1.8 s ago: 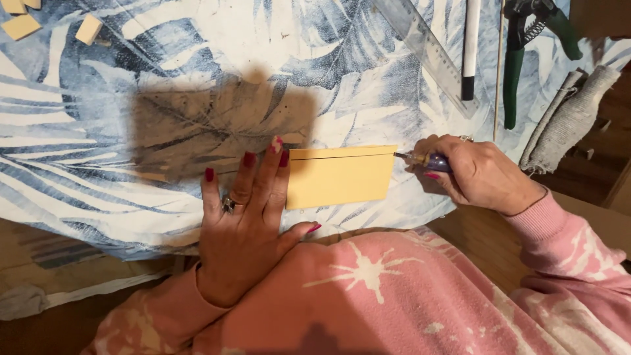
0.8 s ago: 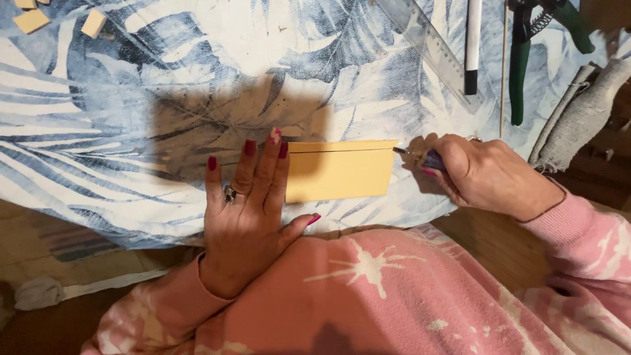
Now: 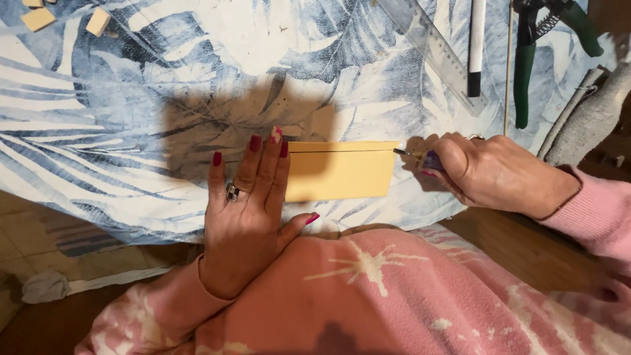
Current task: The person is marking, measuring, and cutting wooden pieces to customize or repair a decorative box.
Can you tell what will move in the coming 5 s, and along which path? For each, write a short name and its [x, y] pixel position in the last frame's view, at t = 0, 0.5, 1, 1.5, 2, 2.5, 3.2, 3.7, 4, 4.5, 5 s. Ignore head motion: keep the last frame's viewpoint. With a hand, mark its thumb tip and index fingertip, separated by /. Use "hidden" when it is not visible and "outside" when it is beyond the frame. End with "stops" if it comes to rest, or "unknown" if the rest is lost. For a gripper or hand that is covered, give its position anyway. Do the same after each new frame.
purple glass cutter: [432, 161] [429, 162] [428, 158] [427, 157] [459, 41] outside outside outside outside outside hidden
clear glass cutter: hidden hidden hidden hidden hidden outside outside outside hidden outside [466, 213]
left hand: [311, 219]/[282, 146] [312, 218]/[284, 145] [314, 217]/[283, 145] [314, 219]/[286, 146] [315, 224]/[276, 153] outside unknown
right hand: [436, 171]/[446, 151] [437, 175]/[438, 146] [439, 174]/[438, 144] [432, 178]/[436, 145] [448, 64]/[452, 20] outside outside outside outside [524, 109]/outside [467, 242]/[464, 211]

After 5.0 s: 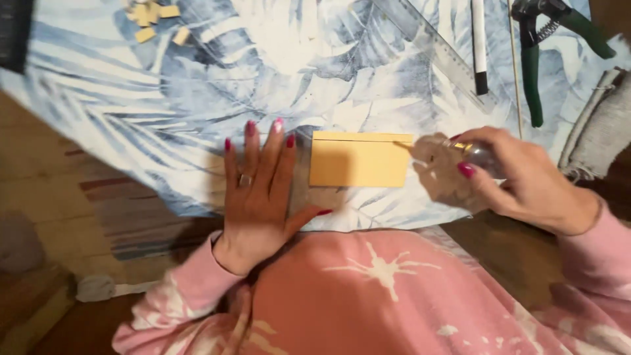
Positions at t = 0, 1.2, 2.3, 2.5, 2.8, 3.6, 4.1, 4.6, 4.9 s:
clear glass cutter: [477, 158] [447, 162] [452, 171] [451, 169] [452, 170] [451, 170] [452, 170] [465, 175] [461, 174]
right hand: [474, 170]/[466, 133] [436, 162]/[433, 137] [447, 165]/[454, 151] [445, 162]/[446, 144] [443, 163]/[444, 144] [453, 163]/[443, 137] [454, 168]/[439, 135] [458, 170]/[471, 157] [457, 170]/[466, 156]

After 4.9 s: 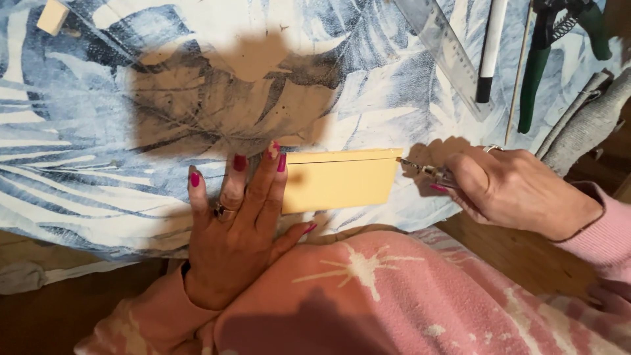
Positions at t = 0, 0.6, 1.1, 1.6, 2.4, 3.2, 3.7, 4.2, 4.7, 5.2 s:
left hand: [307, 219]/[277, 162] [307, 220]/[280, 165] [309, 220]/[282, 164] [311, 221]/[281, 164] [312, 219]/[284, 166] [313, 221]/[287, 165] stops
right hand: [452, 188]/[465, 175] [453, 186]/[470, 176] [454, 184]/[458, 161] [450, 185]/[448, 150] [460, 183]/[462, 163] [463, 182]/[459, 155] [456, 182]/[460, 160] [454, 180]/[460, 161] [453, 183]/[455, 158] [449, 186]/[454, 163]

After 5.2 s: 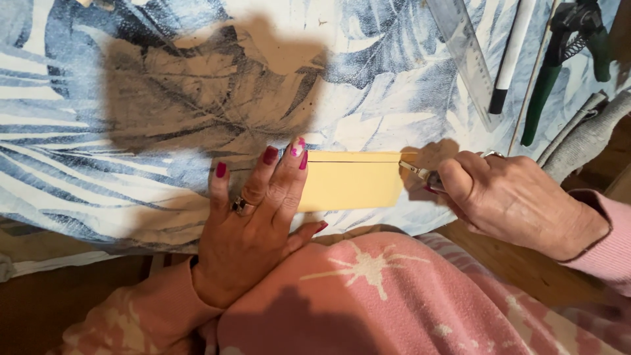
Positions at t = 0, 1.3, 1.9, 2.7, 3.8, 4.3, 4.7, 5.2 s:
clear glass cutter: [435, 180] [424, 181] [418, 181] [411, 180] [405, 179] [401, 179] [396, 181] [391, 177]
right hand: [448, 194]/[455, 173] [430, 194]/[445, 173] [429, 195]/[438, 172] [419, 193]/[432, 170] [422, 186]/[426, 172] [414, 187]/[425, 173] [407, 190]/[418, 174] [399, 190]/[413, 169]

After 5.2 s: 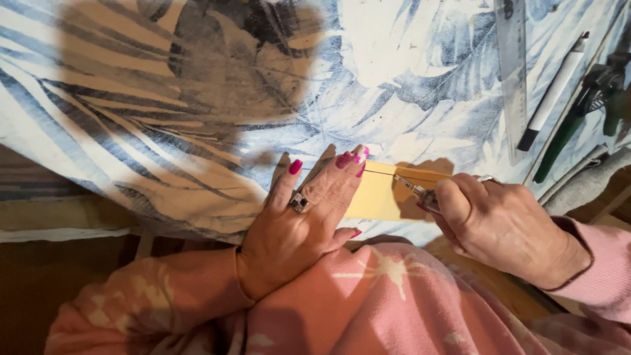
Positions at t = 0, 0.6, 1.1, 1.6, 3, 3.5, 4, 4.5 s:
yellow rectangular tile with marked line: [389, 192] [389, 192] [389, 192] [389, 192] [389, 192] [410, 223] [420, 221] [401, 196]
clear glass cutter: [430, 199] [421, 196] [414, 193] [405, 191] [503, 232] [599, 55] [564, 10] [564, 10]
left hand: [354, 227]/[358, 164] [352, 230]/[357, 165] [352, 231]/[360, 164] [353, 235]/[363, 168] [365, 236]/[406, 191] [411, 291]/[494, 264] [451, 286]/[555, 256] [458, 258]/[504, 182]
right hand: [434, 213]/[455, 196] [439, 208]/[445, 191] [433, 208]/[438, 186] [423, 209]/[425, 181] [494, 229]/[535, 238] [582, 58]/[615, 62] [533, 139]/outside [547, 179]/[565, 171]

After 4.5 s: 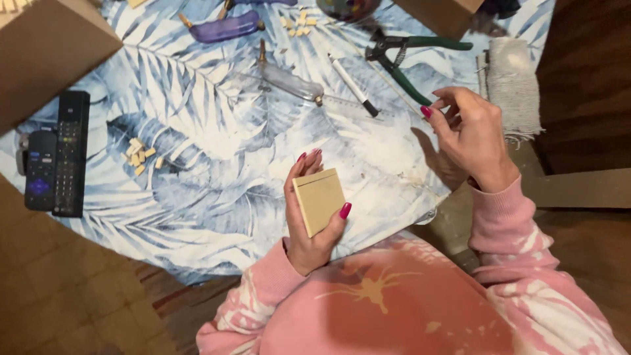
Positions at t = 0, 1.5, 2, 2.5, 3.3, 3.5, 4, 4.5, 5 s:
yellow rectangular tile with marked line: [319, 201] [272, 215] [255, 182] [204, 183] [188, 184] [192, 185] [202, 181] [207, 184] [210, 182]
orange-handled pliers: hidden hidden [374, 144] [341, 199] [324, 174] [326, 179] [362, 199] [354, 195] [343, 192]
left hand: [347, 210]/[302, 157] [263, 239]/[246, 193] [203, 217]/[212, 156] [127, 219]/[149, 159] [90, 217]/[131, 156] [93, 215]/[135, 157] [105, 217]/[142, 151] [114, 217]/[153, 153] [120, 214]/[160, 153]

